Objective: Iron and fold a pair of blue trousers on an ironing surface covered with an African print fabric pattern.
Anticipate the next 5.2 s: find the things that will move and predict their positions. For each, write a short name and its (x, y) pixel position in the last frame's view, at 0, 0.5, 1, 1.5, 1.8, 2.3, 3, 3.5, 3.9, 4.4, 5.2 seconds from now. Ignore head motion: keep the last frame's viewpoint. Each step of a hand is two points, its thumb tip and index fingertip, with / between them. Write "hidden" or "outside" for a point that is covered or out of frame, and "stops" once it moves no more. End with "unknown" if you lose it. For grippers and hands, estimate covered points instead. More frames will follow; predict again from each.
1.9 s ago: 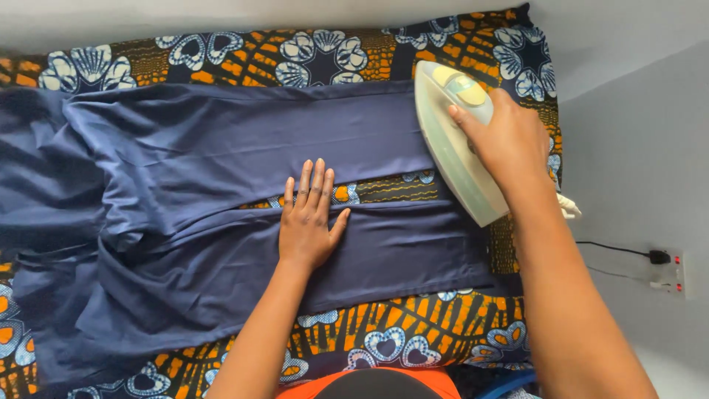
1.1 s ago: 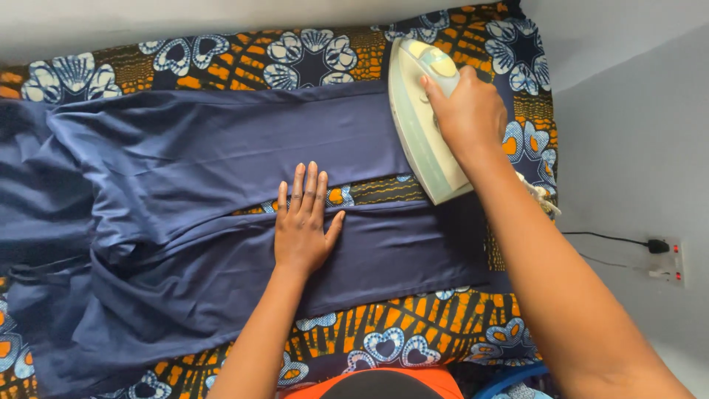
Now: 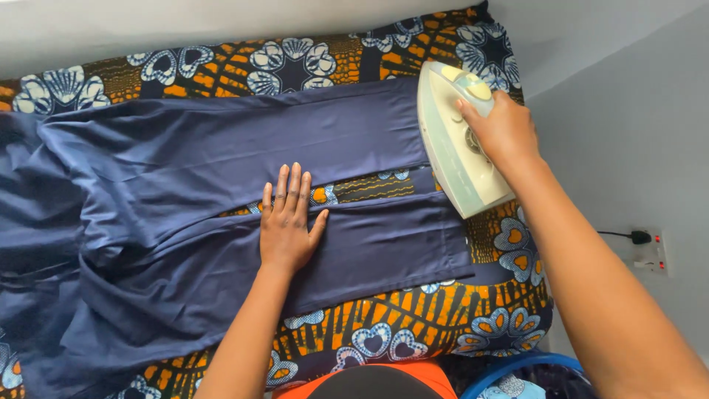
cream and pale green steam iron: (465, 139) (480, 128) (493, 140) (463, 248) (440, 255) (437, 250) (472, 261) (412, 269) (311, 279) (284, 274) (250, 273)
navy blue trousers: (179, 223) (179, 223) (179, 223) (179, 223) (179, 223) (190, 227) (183, 231) (183, 231) (183, 231) (173, 234) (163, 229)
left hand: (326, 211)/(305, 171) (326, 213)/(306, 173) (327, 214)/(307, 174) (339, 222)/(319, 188) (340, 194)/(337, 179) (424, 98)/(425, 91) (322, 286)/(298, 248) (287, 288)/(265, 258) (205, 299)/(192, 283) (178, 272)/(177, 250) (143, 302)/(121, 299)
right hand: (459, 105)/(488, 104) (477, 89)/(507, 95) (476, 118)/(509, 111) (453, 235)/(471, 226) (432, 243)/(447, 250) (412, 256)/(438, 262) (475, 255)/(484, 254) (391, 282)/(431, 256) (277, 296)/(323, 266) (251, 281)/(295, 254) (209, 280)/(261, 253)

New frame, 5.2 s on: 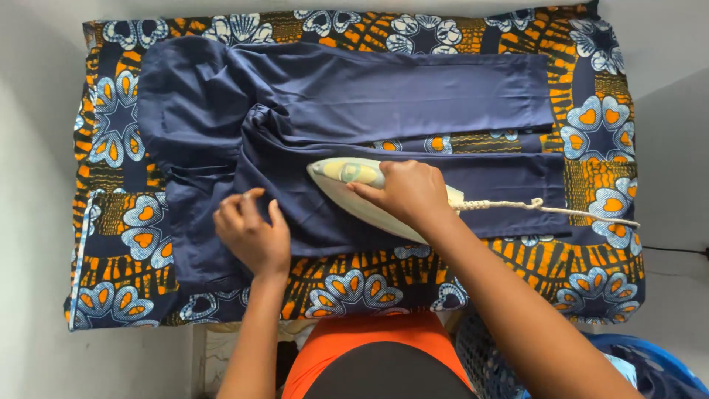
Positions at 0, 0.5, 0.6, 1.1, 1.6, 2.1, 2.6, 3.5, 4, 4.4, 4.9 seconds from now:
cream and pale green steam iron: (379, 191) (380, 215) (376, 205) (361, 217) (384, 210) (380, 212) (386, 201) (409, 198) (403, 179) (374, 220) (369, 197)
navy blue trousers: (308, 143) (310, 137) (307, 138) (305, 141) (303, 145) (303, 145) (307, 141) (301, 148) (302, 141) (309, 142) (298, 132)
left hand: (278, 204)/(267, 194) (238, 236)/(198, 229) (234, 244)/(202, 235) (226, 249)/(206, 237) (285, 219)/(287, 201) (288, 233)/(280, 208) (300, 175)/(305, 154) (311, 178)/(308, 162) (296, 181)/(307, 153) (284, 174)/(303, 154) (276, 167)/(297, 144)
right hand: (348, 186)/(386, 178) (359, 234)/(384, 212) (350, 220)/(379, 200) (335, 243)/(362, 217) (355, 219)/(389, 205) (353, 226)/(388, 209) (361, 206)/(395, 193) (387, 189)/(422, 185) (379, 176)/(415, 171) (348, 231)/(381, 215) (339, 208)/(374, 193)

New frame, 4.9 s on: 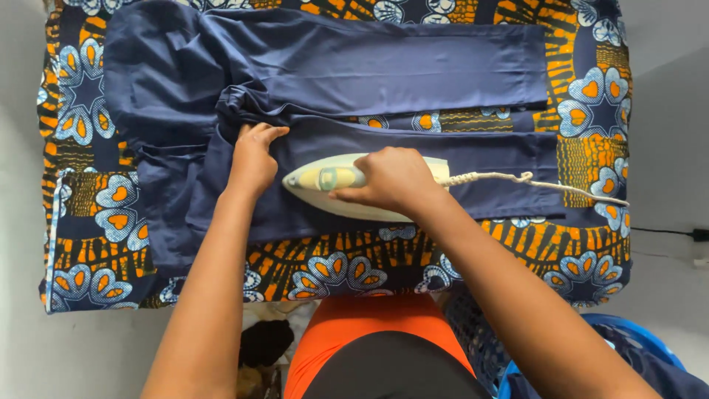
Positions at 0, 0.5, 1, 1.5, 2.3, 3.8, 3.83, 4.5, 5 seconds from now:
cream and pale green steam iron: (363, 185) (445, 207) (430, 181) (509, 190) (581, 166) (629, 53) stops
navy blue trousers: (288, 114) (291, 124) (291, 124) (291, 124) (291, 124) (307, 124) (305, 125) (289, 135) (288, 131)
left hand: (265, 153)/(287, 128) (322, 169)/(318, 140) (373, 202)/(344, 155) (389, 198)/(360, 154) (462, 175)/(436, 137) (460, 172)/(434, 135) (460, 172)/(433, 135) (341, 55)/(352, 74) (337, 89)/(327, 79)
right hand: (332, 198)/(369, 181) (433, 212)/(457, 193) (411, 174)/(436, 167) (498, 171)/(520, 176) (581, 142)/(596, 161) (523, 102)/(556, 87) (523, 100)/(555, 87) (368, 86)/(366, 60) (520, 154)/(530, 138)

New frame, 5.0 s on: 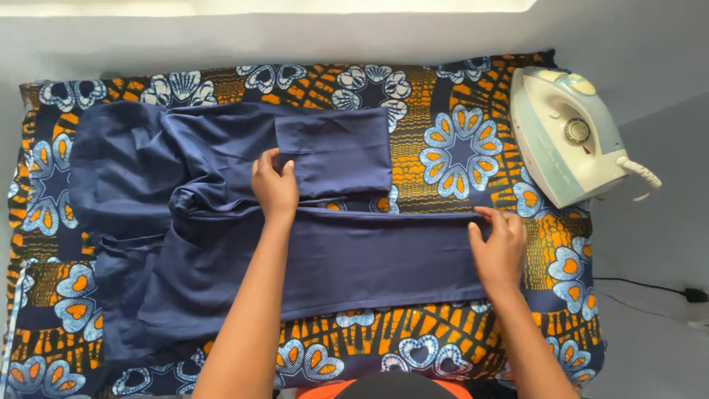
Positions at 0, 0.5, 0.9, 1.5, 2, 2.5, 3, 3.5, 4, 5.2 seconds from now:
navy blue trousers: (238, 208) (231, 204) (238, 202) (243, 198) (240, 209) (232, 207) (231, 206) (289, 202) (327, 197) (313, 206)
left hand: (288, 163)/(277, 155) (298, 199)/(275, 178) (318, 251)/(324, 246) (307, 254)/(301, 252) (374, 252)/(366, 240) (412, 252)/(388, 240) (391, 245)/(385, 243) (509, 242)/(497, 241) (510, 257)/(501, 245) (419, 286)/(409, 279)
right hand: (472, 226)/(481, 210) (490, 244)/(510, 240) (465, 240)/(483, 224) (410, 248)/(419, 231) (414, 238)/(416, 227) (395, 180)/(397, 174) (364, 138)/(378, 136) (463, 118)/(475, 113) (498, 166)/(512, 148) (538, 249)/(552, 242)

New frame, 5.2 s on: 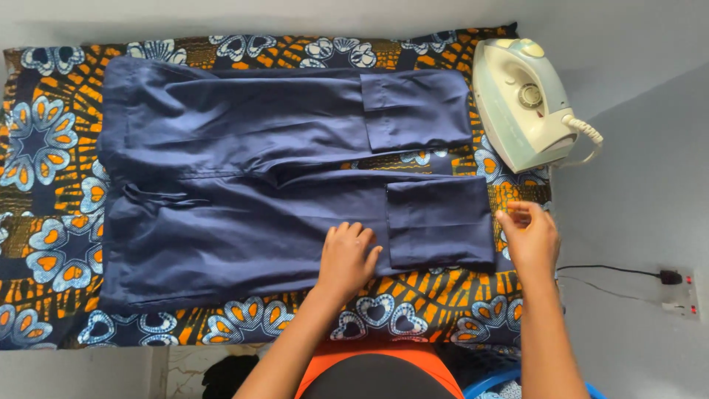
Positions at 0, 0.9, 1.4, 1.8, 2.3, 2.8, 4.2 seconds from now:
navy blue trousers: (277, 170) (269, 148) (271, 162) (280, 162) (270, 164) (270, 160) (288, 152)
left hand: (379, 249)/(371, 242) (276, 60)/(276, 59) (210, 79)/(220, 75) (196, 53)/(203, 49) (245, 63)/(239, 45) (375, 112)/(360, 98) (329, 50)/(327, 33)
right hand: (498, 216)/(512, 210) (430, 39)/(428, 30) (385, 63)/(384, 54) (407, 59)/(405, 53) (413, 59)/(407, 50) (396, 126)/(398, 105) (453, 66)/(452, 46)

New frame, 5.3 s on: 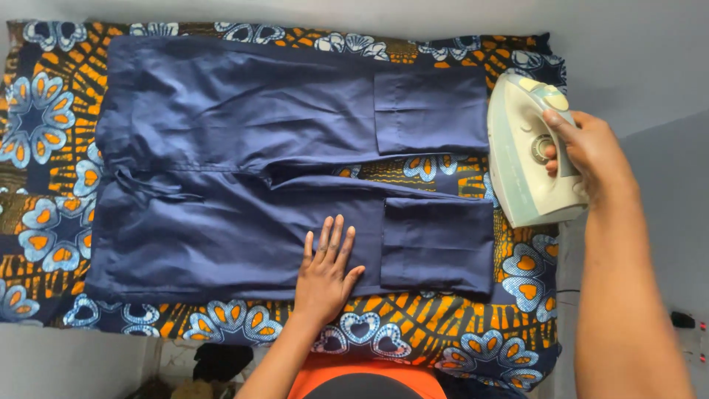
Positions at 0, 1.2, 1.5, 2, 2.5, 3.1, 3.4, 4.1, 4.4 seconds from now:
cream and pale green steam iron: (536, 149) (341, 241) (321, 256) (292, 246) (281, 246) (267, 237) (264, 234) (278, 220) (275, 215)
navy blue trousers: (277, 168) (277, 168) (277, 168) (277, 168) (277, 168) (295, 167) (290, 166) (322, 164) (317, 165)
left hand: (362, 266)/(349, 225) (257, 273)/(236, 227) (251, 274)/(223, 228) (239, 275)/(209, 244) (172, 252)/(149, 238) (141, 189)/(130, 193) (130, 190)/(120, 197) (141, 107)/(138, 90) (146, 48)/(128, 26)
right hand: (547, 111)/(543, 123) (324, 225)/(364, 218) (293, 267)/(324, 243) (258, 252)/(293, 224) (253, 262)/(282, 226) (237, 239)/(277, 211) (234, 239)/(280, 208) (250, 230)/(286, 209) (251, 226)/(286, 210)

